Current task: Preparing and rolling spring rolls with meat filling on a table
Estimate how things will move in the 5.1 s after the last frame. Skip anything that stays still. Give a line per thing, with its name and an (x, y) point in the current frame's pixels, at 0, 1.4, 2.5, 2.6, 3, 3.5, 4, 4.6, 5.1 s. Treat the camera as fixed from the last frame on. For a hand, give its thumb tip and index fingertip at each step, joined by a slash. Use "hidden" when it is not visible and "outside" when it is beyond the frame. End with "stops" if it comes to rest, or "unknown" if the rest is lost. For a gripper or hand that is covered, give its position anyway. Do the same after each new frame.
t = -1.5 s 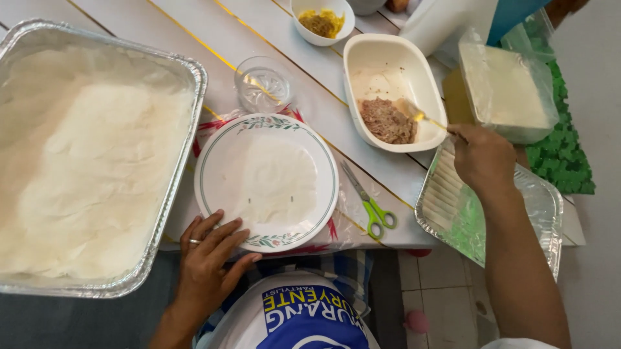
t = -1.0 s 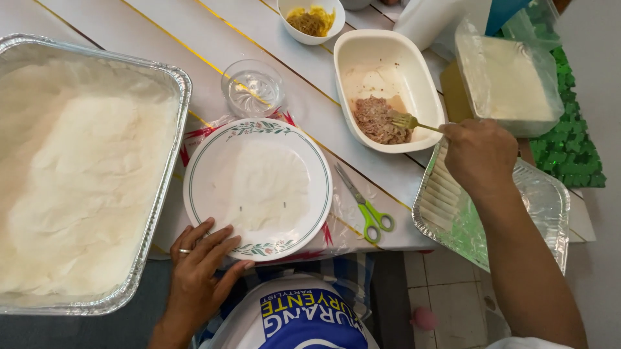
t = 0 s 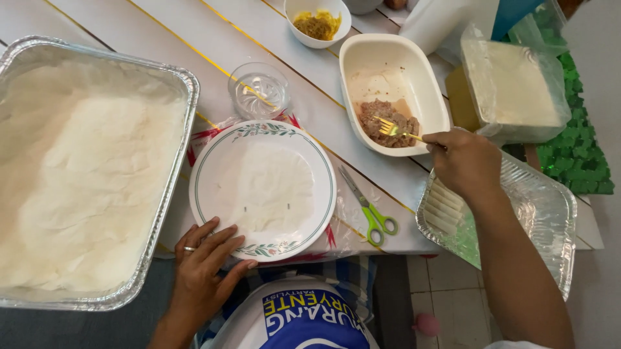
gold fork: (407, 134) (279, 201) (285, 212) (284, 212) (298, 210) (304, 201) (399, 140) (296, 205) (301, 207)
left hand: (252, 262)/(242, 242) (235, 216)/(258, 208) (265, 220)/(264, 202) (263, 222)/(267, 204) (261, 216)/(262, 206) (260, 216)/(258, 208) (262, 211)/(259, 205) (258, 214)/(257, 210) (256, 213)/(256, 211)
right hand: (432, 146)/(425, 138) (317, 202)/(305, 199) (322, 219)/(312, 212) (321, 218)/(311, 211) (336, 219)/(330, 213) (343, 211)/(337, 210) (427, 161)/(415, 150) (330, 210)/(323, 210) (338, 211)/(329, 211)

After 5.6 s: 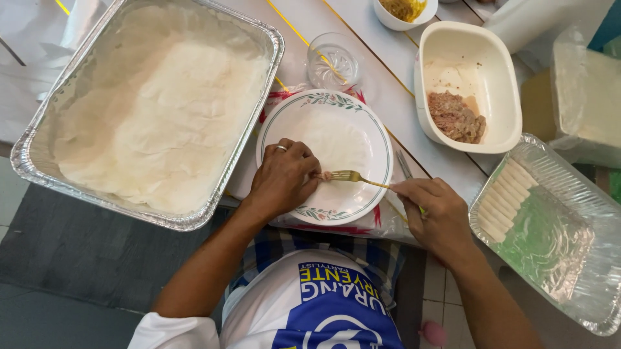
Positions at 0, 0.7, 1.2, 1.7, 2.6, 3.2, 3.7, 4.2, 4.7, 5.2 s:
gold fork: (366, 180) (364, 186) (355, 181) (359, 181) (491, 128) (478, 131) (484, 133) (473, 133) (477, 134) (475, 150)
left hand: (315, 179)/(314, 176) (319, 183)/(321, 169) (311, 180)/(312, 176) (312, 181)/(312, 176) (320, 187)/(320, 169) (318, 187)/(322, 173) (321, 189)/(324, 173) (322, 188)/(325, 173) (320, 187)/(323, 173) (331, 184)/(326, 169)
right hand: (402, 192)/(393, 189) (401, 197)/(390, 195) (390, 193)/(381, 190) (395, 195)/(387, 193) (524, 160)/(510, 151) (502, 147)/(493, 141) (503, 154)/(497, 147) (494, 146)/(487, 148) (509, 155)/(498, 147) (504, 169)/(502, 160)

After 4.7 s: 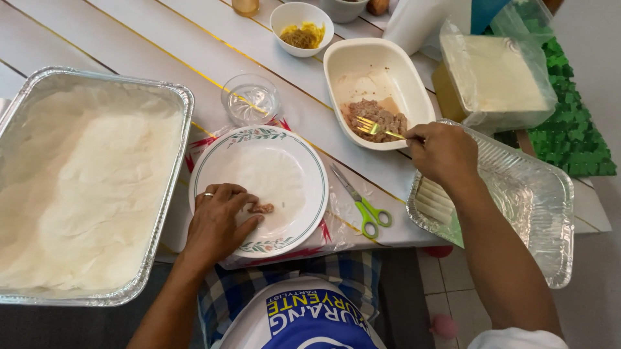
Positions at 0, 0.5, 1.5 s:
gold fork: (385, 132) (385, 146) (309, 204)
left hand: (256, 218)/(256, 204) (262, 213)/(255, 200) (270, 209)/(272, 204)
right hand: (416, 143)/(406, 138) (413, 158)/(410, 150) (339, 209)/(332, 205)

